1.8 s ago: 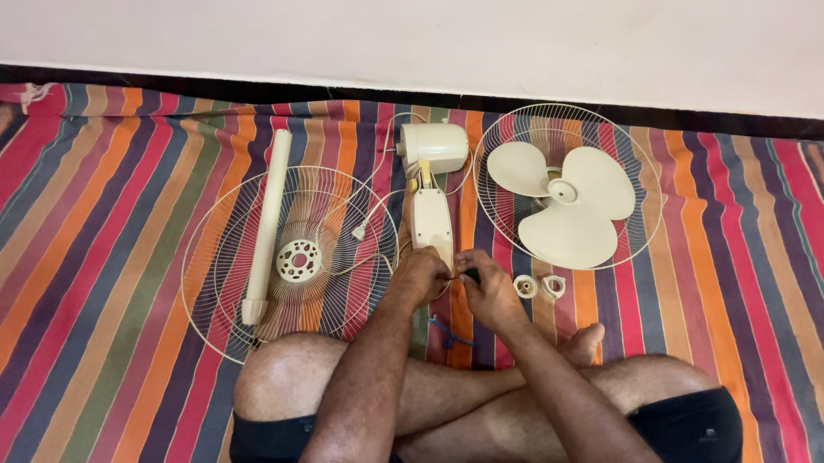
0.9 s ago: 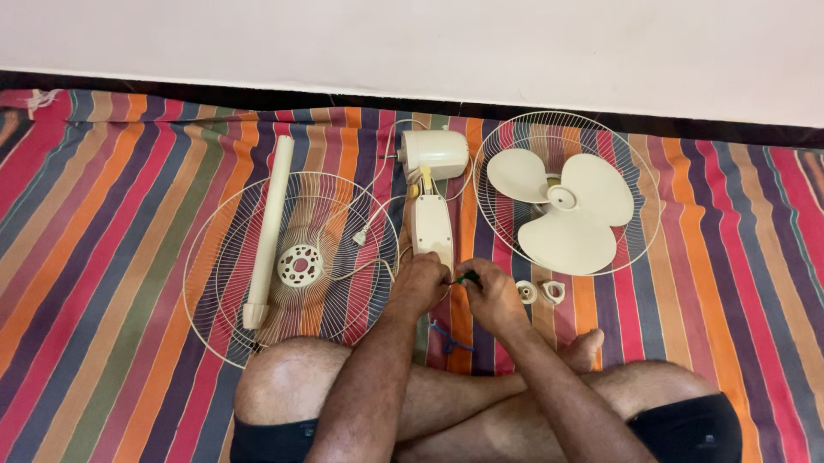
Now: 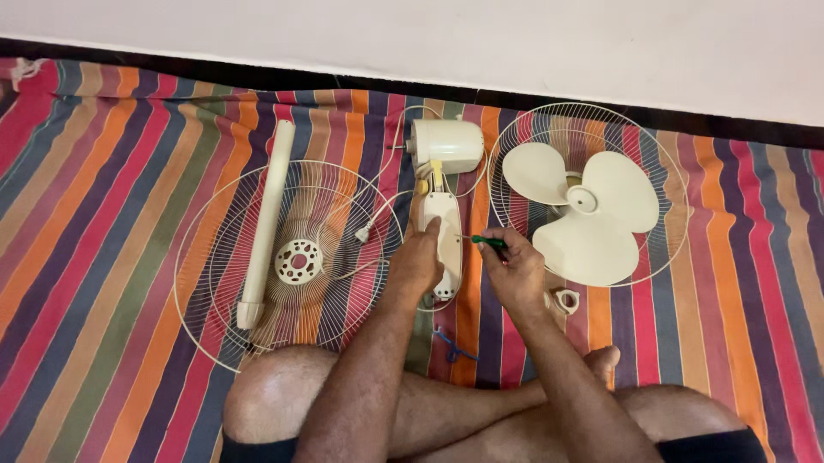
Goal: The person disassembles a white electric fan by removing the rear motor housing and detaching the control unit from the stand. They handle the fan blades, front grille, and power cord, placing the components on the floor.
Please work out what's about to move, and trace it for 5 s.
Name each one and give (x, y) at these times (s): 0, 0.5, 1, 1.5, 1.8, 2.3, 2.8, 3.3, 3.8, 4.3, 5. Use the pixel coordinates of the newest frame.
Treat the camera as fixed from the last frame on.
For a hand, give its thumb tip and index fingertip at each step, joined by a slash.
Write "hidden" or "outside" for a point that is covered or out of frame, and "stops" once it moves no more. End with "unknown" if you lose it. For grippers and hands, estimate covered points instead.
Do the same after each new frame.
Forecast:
green-handled screwdriver: (484, 240) (490, 268) (481, 286) (482, 284) (479, 285) (477, 285) (484, 281) (470, 289) (463, 289) (487, 265) (499, 253)
left hand: (433, 264)/(434, 218) (429, 272)/(448, 258) (438, 283)/(449, 275) (437, 295)/(453, 282) (440, 288)/(453, 283) (453, 280)/(453, 279) (450, 287)/(460, 283) (443, 288)/(449, 280) (441, 288)/(449, 279) (453, 269)/(454, 264) (473, 240)/(476, 230)
right hand: (481, 244)/(484, 234) (483, 269)/(484, 260) (477, 288)/(478, 278) (476, 287)/(476, 275) (473, 283)/(482, 265) (481, 290)/(479, 275) (473, 281)/(482, 264) (468, 287)/(475, 282) (468, 291)/(462, 281) (492, 259)/(485, 259) (507, 244)/(498, 250)

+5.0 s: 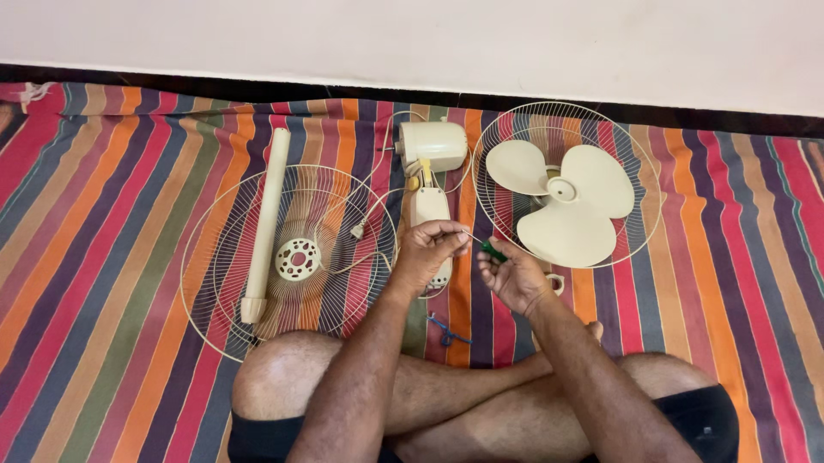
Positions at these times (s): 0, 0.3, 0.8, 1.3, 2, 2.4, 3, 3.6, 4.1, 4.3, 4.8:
green-handled screwdriver: (489, 250) (487, 249) (479, 246) (479, 251) (485, 275) (482, 275) (476, 275) (462, 275) stops
left hand: (463, 236)/(466, 228) (460, 231)/(466, 228) (428, 239)/(427, 233) (447, 257)/(442, 242) (451, 272)/(437, 246) (448, 272)/(439, 246) (450, 271)/(439, 247) (444, 274)/(436, 251) (456, 285)/(452, 284) (445, 284)/(450, 282) (452, 282)/(454, 279)
right hand: (496, 240)/(488, 246) (494, 240)/(487, 251) (489, 252)/(480, 247) (479, 262)/(473, 259) (480, 279)/(478, 271) (476, 279)/(474, 271) (472, 278)/(470, 269) (464, 278)/(462, 273) (461, 278)/(460, 272) (450, 280)/(467, 265) (463, 279)/(466, 274)

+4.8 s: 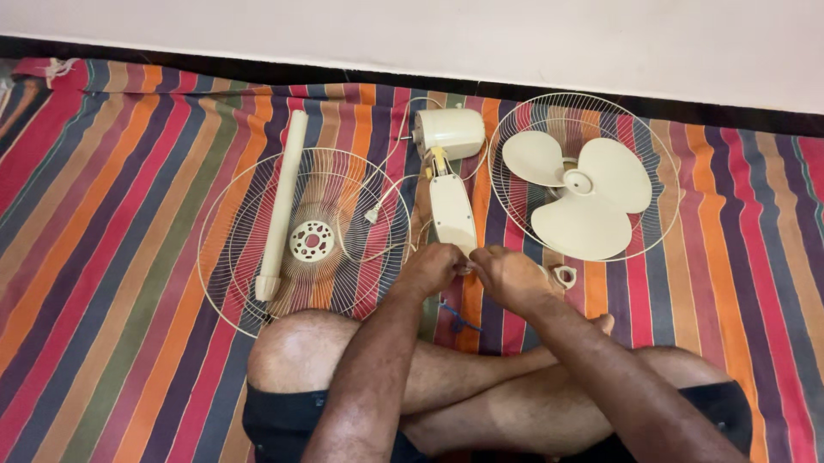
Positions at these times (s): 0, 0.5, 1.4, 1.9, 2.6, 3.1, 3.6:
green-handled screwdriver: (469, 264) (476, 262) (491, 257) (513, 252) (508, 240) (519, 223) (511, 225)
white fan motor with control unit: (447, 190) (445, 191) (444, 188) (446, 184) (450, 170) stops
left hand: (464, 270)/(466, 268) (463, 270)/(462, 269) (452, 246)/(445, 227) (459, 244)/(442, 224) (465, 240)/(465, 230) stops
right hand: (476, 268)/(478, 262) (475, 271)/(475, 258) (488, 259)/(488, 255) (497, 251)/(500, 245) (498, 245)/(503, 237) (509, 225)/(513, 212) (499, 229)/(502, 216)

